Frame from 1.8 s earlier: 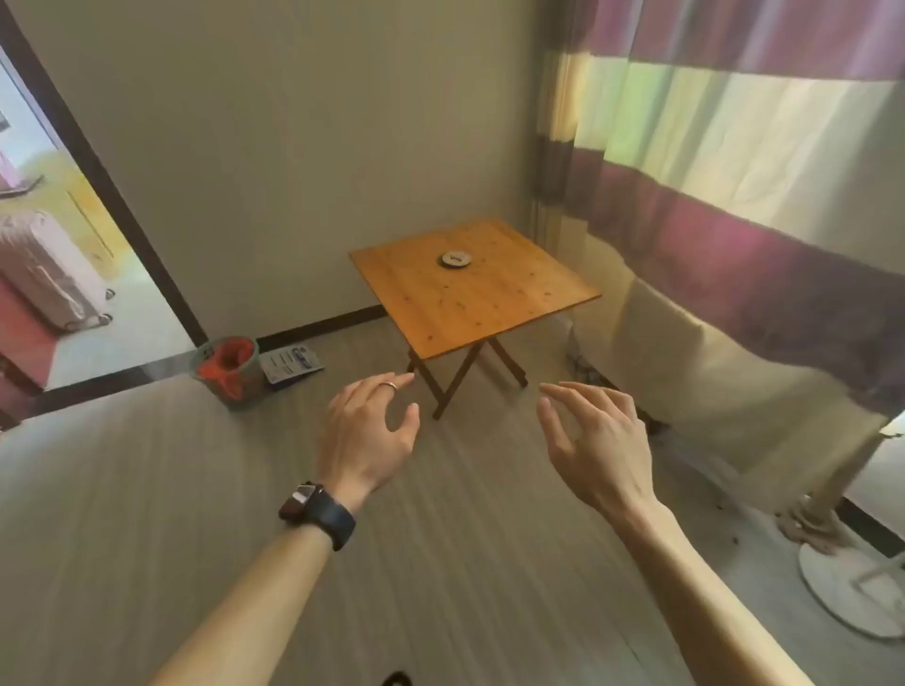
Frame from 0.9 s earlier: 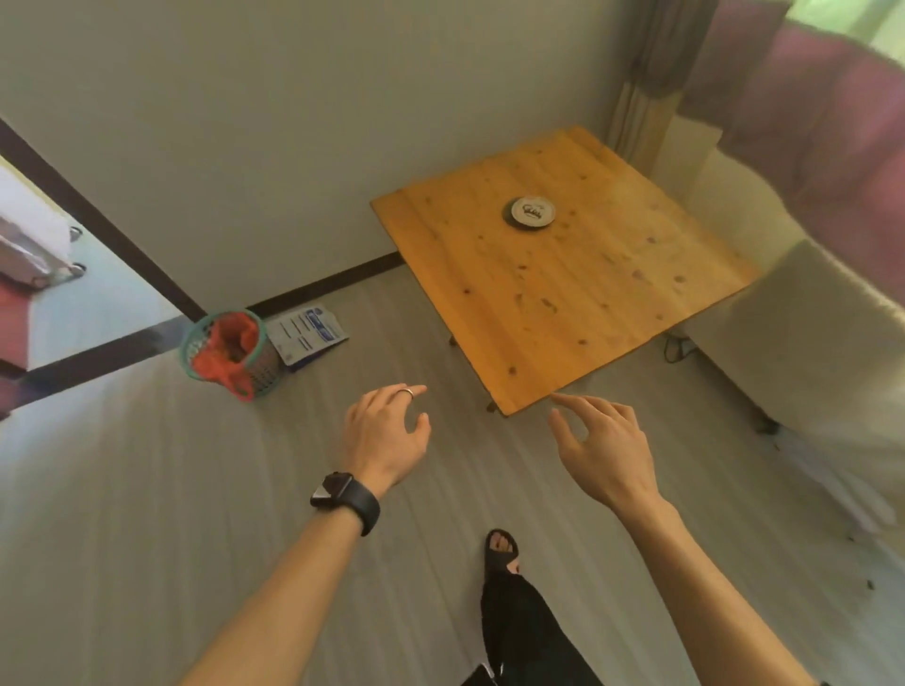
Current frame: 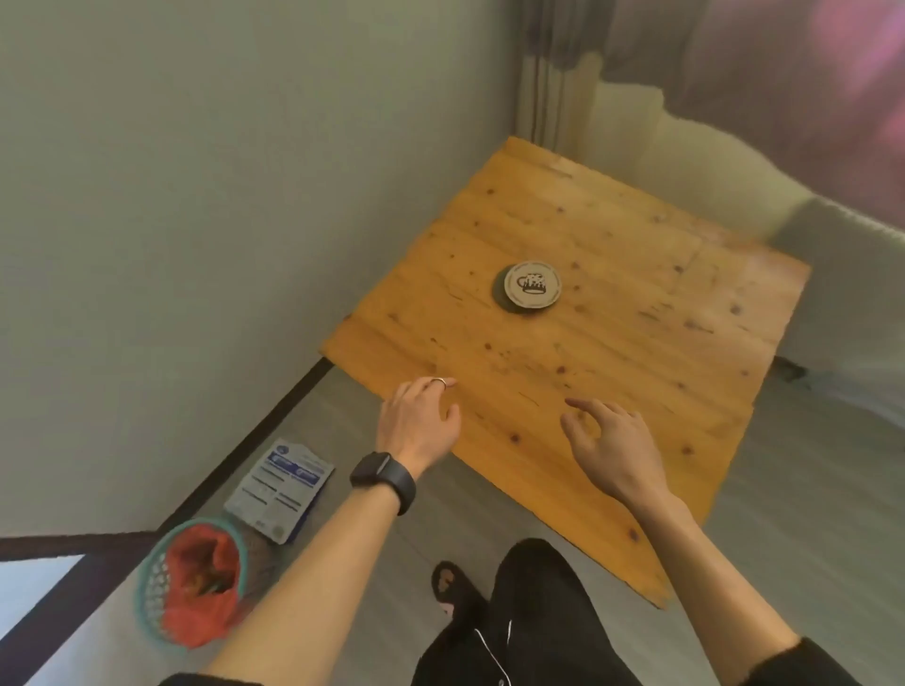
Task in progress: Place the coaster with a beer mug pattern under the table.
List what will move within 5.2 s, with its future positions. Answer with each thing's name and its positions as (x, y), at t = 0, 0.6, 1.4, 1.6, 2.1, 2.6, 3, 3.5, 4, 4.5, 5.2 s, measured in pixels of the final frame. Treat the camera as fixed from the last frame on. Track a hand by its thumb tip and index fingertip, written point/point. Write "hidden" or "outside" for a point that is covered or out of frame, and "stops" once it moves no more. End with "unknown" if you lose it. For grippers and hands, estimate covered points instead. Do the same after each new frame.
beige coaster with beer mug pattern: (533, 284) (533, 284) (536, 295) (503, 339) (493, 387) (496, 414) (487, 402) (487, 406) (487, 415) stops
left hand: (452, 403)/(452, 380) (472, 311)/(469, 294) (486, 305)/(481, 286) (505, 312)/(508, 305) (483, 372)/(483, 370) (479, 393)/(476, 391) (469, 380)/(466, 378) (469, 388)/(466, 384) (471, 398)/(466, 391) (471, 401)/(480, 381) (467, 401)/(479, 382)
right hand: (565, 413)/(566, 400) (538, 292)/(555, 304) (544, 309)/(549, 305) (528, 340)/(529, 333) (507, 396)/(514, 392) (513, 422)/(524, 425) (505, 410)/(514, 409) (507, 415)/(517, 418) (509, 422)/(521, 424) stops

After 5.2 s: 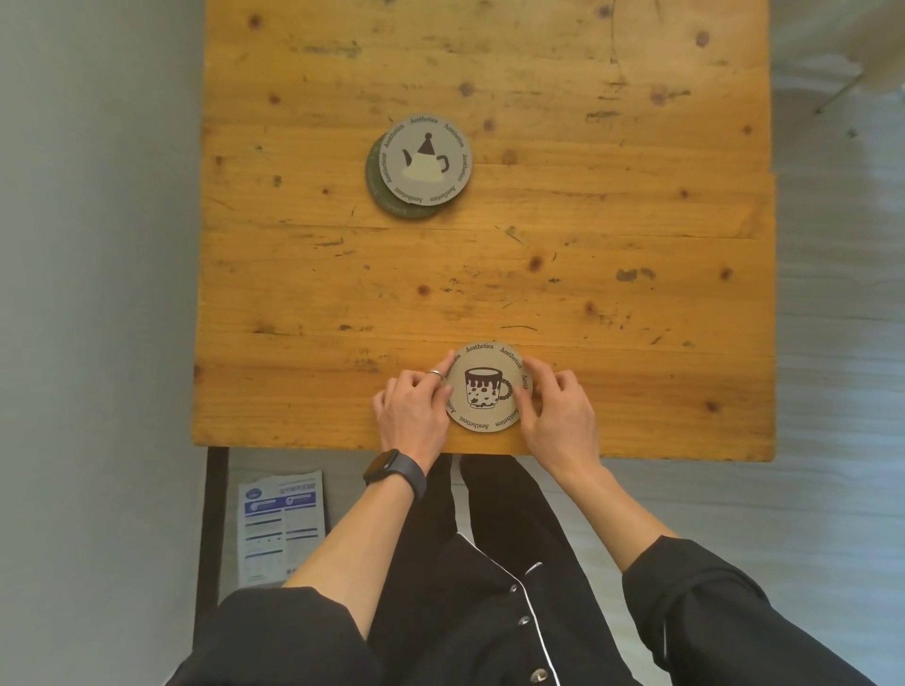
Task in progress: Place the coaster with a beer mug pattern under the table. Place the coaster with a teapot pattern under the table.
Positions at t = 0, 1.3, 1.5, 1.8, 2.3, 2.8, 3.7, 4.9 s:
light gray coaster with teapot pattern: (426, 160) (441, 167) (514, 233) (625, 358) outside outside (716, 174) (705, 169)
left hand: (447, 382)/(446, 347) (393, 250)/(368, 198) (414, 244)/(411, 241) (581, 339)/(573, 318) (870, 438)/(845, 418) (888, 361)/(858, 361) (712, 209)/(705, 216) (708, 204)/(709, 212)
right hand: (517, 387)/(526, 360) (470, 179)/(476, 183) (539, 248)/(541, 243) (667, 390)/(670, 380) outside outside (732, 124)/(715, 124) (714, 120)/(705, 123)

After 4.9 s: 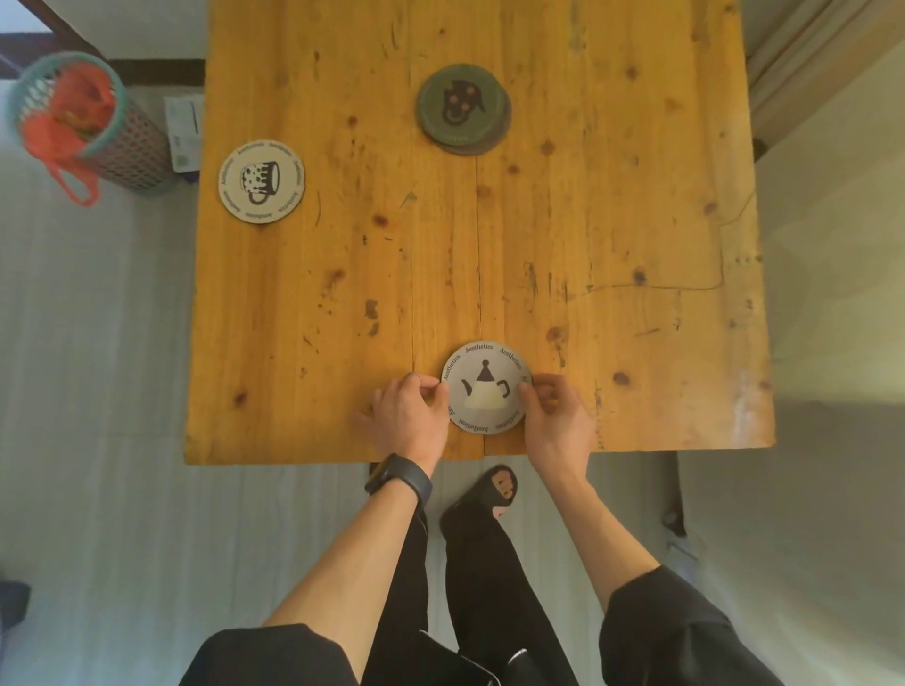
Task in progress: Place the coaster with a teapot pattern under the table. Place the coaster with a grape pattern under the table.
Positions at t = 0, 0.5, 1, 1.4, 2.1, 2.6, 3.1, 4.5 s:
green coaster with grape-like dotted pattern: (461, 105) (461, 105) (461, 105) (461, 105) (452, 98) (698, 290) (896, 388) (701, 153)
left hand: (441, 381)/(437, 389) (442, 371)/(429, 372) (445, 378)/(437, 359) (427, 226)/(419, 196) (425, 184)/(401, 142) (659, 229)/(632, 266) (884, 368)/(857, 343) (707, 174)/(687, 191)
right hand: (527, 382)/(530, 381) (527, 365)/(536, 368) (518, 367)/(521, 363) (506, 213)/(515, 206) (482, 75)/(490, 63) (714, 325)/(737, 310) outside (724, 98)/(717, 102)

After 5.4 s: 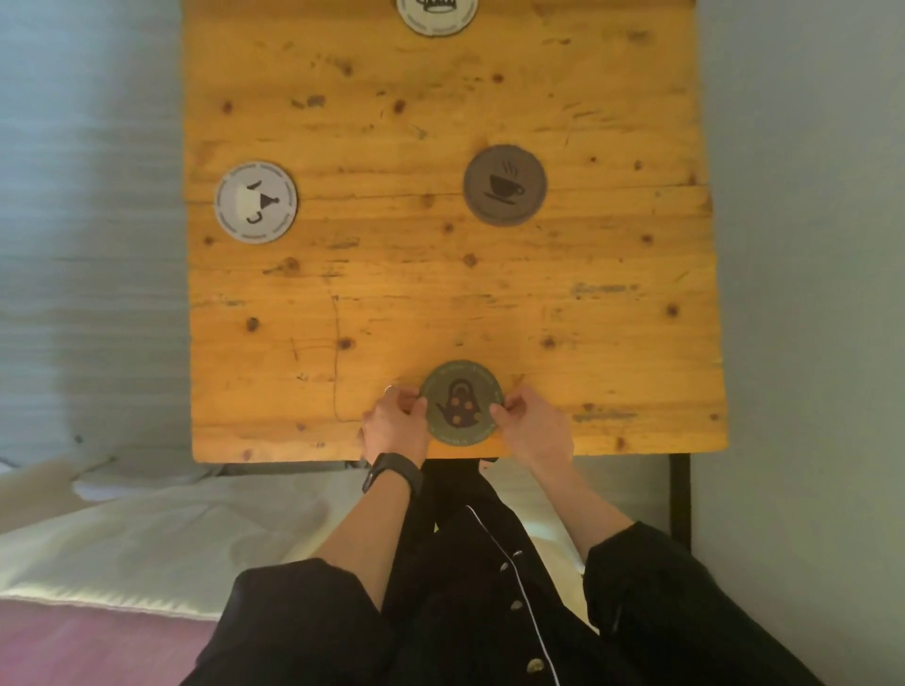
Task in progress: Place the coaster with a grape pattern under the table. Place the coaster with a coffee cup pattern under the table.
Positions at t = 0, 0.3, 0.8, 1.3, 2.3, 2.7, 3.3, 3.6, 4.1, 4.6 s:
brown coaster with coffee cup pattern: (505, 184) (505, 184) (505, 184) (505, 183) (772, 369) (810, 370) (667, 221) (632, 179) (641, 181) (648, 180)
left hand: (419, 397)/(417, 394) (420, 396)/(418, 393) (424, 370)/(422, 360) (460, 253)/(436, 204) (732, 349)/(713, 348) (763, 358)/(750, 360) (656, 261)/(636, 269) (629, 216)/(615, 227) (639, 222)/(632, 231) (641, 223)/(632, 222)
right hand: (494, 402)/(503, 406) (494, 403)/(510, 397) (492, 374)/(493, 361) (502, 202)/(555, 179) (806, 367)/(802, 353) (834, 356)/(838, 348) (674, 181)/(658, 176) (628, 145)/(616, 142) (631, 150)/(621, 148) (637, 155)/(622, 147)

